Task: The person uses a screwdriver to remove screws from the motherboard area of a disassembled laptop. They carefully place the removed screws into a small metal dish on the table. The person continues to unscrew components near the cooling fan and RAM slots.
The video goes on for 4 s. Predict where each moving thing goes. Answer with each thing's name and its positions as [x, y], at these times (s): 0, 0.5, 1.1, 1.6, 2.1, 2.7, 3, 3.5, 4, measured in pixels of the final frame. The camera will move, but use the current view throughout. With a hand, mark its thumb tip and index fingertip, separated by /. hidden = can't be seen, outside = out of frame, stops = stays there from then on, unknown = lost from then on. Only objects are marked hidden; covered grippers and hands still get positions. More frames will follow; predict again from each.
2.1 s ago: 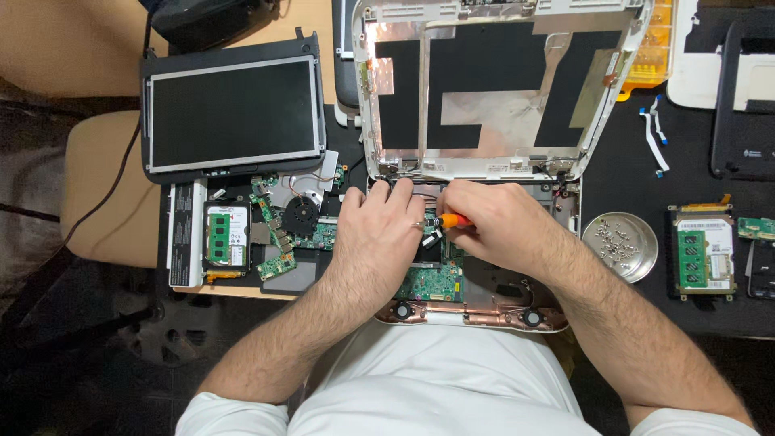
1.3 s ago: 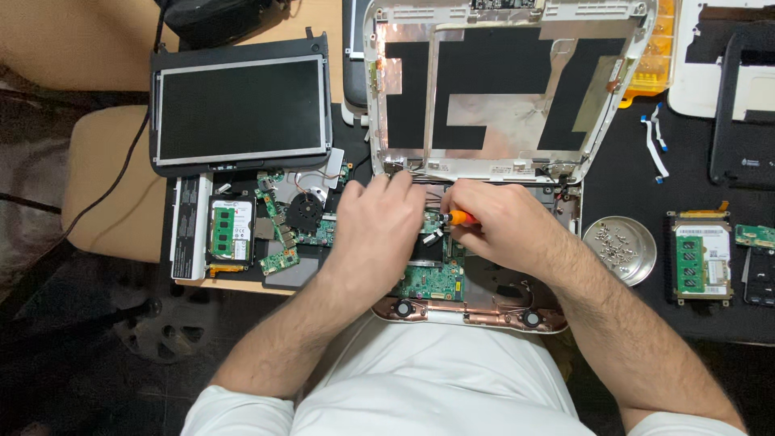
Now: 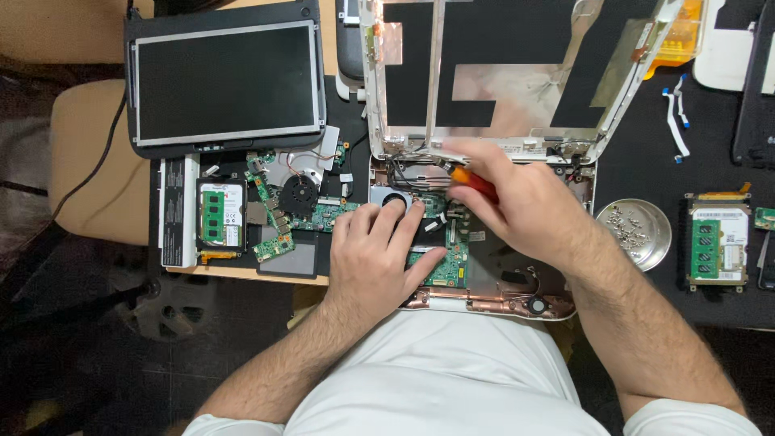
orange-handled screwdriver: [467, 179] hidden hidden hidden hidden hidden [471, 205] stops
left hand: [442, 247]/[419, 204] [444, 250]/[418, 206] [446, 252]/[418, 206] [447, 254]/[418, 206] [443, 255]/[416, 211] [438, 250]/[416, 210] [419, 221]/[412, 201] [413, 205]/[418, 201] [400, 206]/[413, 196]
right hand: [461, 190]/[455, 150] [450, 199]/[450, 199] [446, 203]/[442, 199] [445, 200]/[446, 203] [450, 193]/[448, 194] [451, 195]/[451, 194] stops

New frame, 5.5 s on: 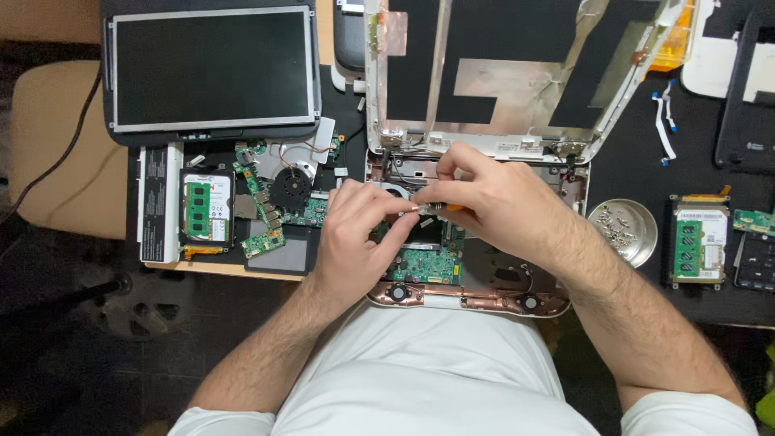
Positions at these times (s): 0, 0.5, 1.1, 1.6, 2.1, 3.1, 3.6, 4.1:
left hand: [415, 212]/[415, 208] [409, 214]/[410, 210] [406, 217]/[398, 212] [405, 219]/[403, 213] [404, 219]/[403, 215] [407, 220]/[406, 214] [411, 226]/[407, 211] [409, 226]/[407, 211]
right hand: [449, 209]/[431, 203] [424, 214]/[422, 207] [430, 201]/[422, 198] [436, 205]/[426, 200] [438, 204]/[426, 199] [436, 205]/[426, 198] [444, 211]/[443, 201] [437, 200]/[442, 198]

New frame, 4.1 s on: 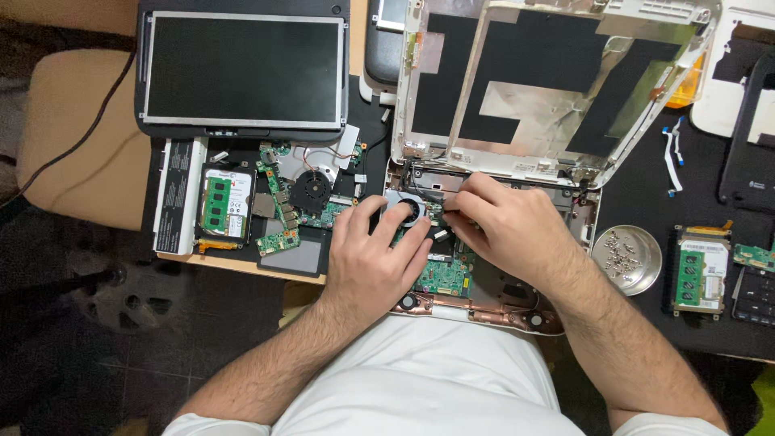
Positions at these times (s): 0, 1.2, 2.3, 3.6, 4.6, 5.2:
left hand: [426, 237]/[426, 222] [427, 253]/[421, 224] [446, 240]/[438, 237] [425, 224]/[424, 220] [420, 224]/[422, 199] [420, 226]/[423, 202]
right hand: [454, 214]/[459, 212] [499, 237]/[501, 236] [529, 285]/[530, 280] [444, 281]/[435, 234] [466, 233]/[471, 235] [466, 232]/[464, 229]

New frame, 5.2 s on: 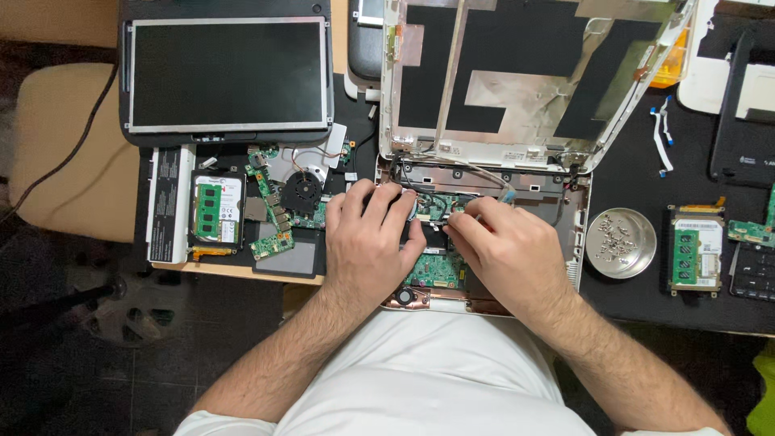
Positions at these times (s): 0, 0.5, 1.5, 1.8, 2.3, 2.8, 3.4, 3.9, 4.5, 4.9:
orange-handled screwdriver: hidden hidden [478, 226] [480, 218] [496, 220] [494, 219] [507, 249] hidden hidden hidden
black cable with white connector: [435, 222] [435, 223] [451, 219] [449, 217] [463, 213] stops
left hand: [411, 221]/[412, 197] [413, 217]/[414, 197] [436, 221]/[448, 193] [441, 225]/[446, 200] [454, 219]/[452, 219] [453, 218]/[451, 214] [456, 216]/[453, 217] [459, 213]/[453, 218] [455, 224]/[457, 218] [448, 230]/[453, 218]
right hand: [457, 225]/[455, 222] [459, 223]/[457, 224] [481, 217]/[460, 201] [481, 218]/[469, 204] [483, 219]/[473, 210] [480, 214]/[468, 210] [492, 247]/[489, 235] [485, 248]/[467, 223] stops

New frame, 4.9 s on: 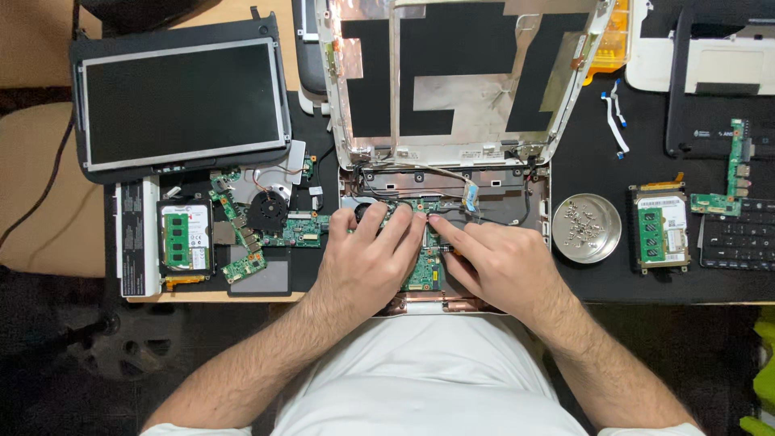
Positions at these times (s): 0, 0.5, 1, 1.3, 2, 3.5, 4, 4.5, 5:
orange-handled screwdriver: hidden hidden [478, 269] [472, 253] [468, 243] [496, 249] stops
green RAM module: [650, 234] [650, 234] [650, 234] [650, 234] [650, 234] [657, 236] [648, 223] [459, 301] [395, 289]
black cable with white connector: [427, 216] [428, 219] [401, 230] [403, 229] [417, 219] stops
left hand: [414, 233]/[417, 220] [408, 243]/[413, 233] [389, 262]/[387, 251] [390, 233]/[391, 228] [400, 220]/[399, 222] [498, 298]/[490, 293] [487, 292]/[469, 289] [445, 302]/[441, 306] [369, 288]/[366, 300]
right hand: [451, 248]/[432, 221] [450, 242]/[431, 221] [475, 274]/[460, 258] [483, 253]/[468, 248] [477, 251]/[466, 244] [643, 246]/[677, 222] [650, 229]/[661, 238] [467, 312]/[479, 302] [410, 308]/[424, 292]

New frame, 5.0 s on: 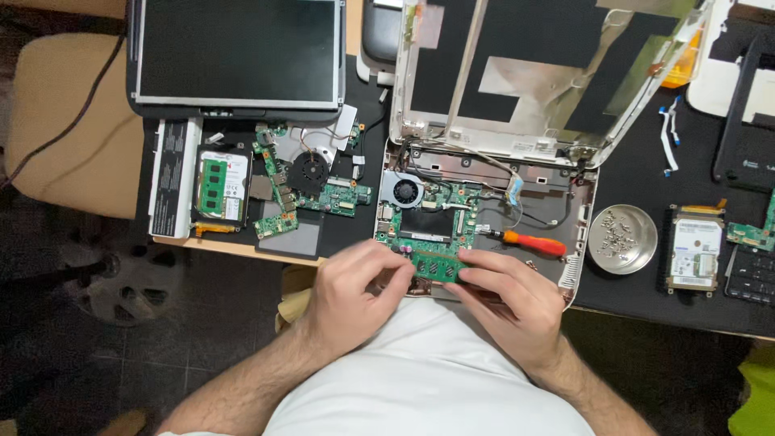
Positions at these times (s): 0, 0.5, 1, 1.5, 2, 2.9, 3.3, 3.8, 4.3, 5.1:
green RAM module: [437, 266] [418, 258] [428, 232] [424, 225] [429, 227] [426, 224] stops
left hand: [409, 262]/[404, 273] [402, 266]/[391, 261] [407, 217]/[400, 226] [411, 226]/[410, 210] [422, 234]/[421, 214] [423, 241]/[418, 224] [423, 253]/[414, 225] [447, 271]/[445, 257] [434, 258]/[439, 254] [429, 249]/[433, 251]
right hand: [446, 288]/[464, 274] [439, 280]/[444, 268] [455, 231]/[442, 223] [450, 219]/[435, 217] [449, 221]/[436, 219] [447, 245]/[439, 224] [449, 255]/[440, 226] [486, 316]/[505, 323] [487, 309]/[503, 317] [531, 268]/[538, 256]

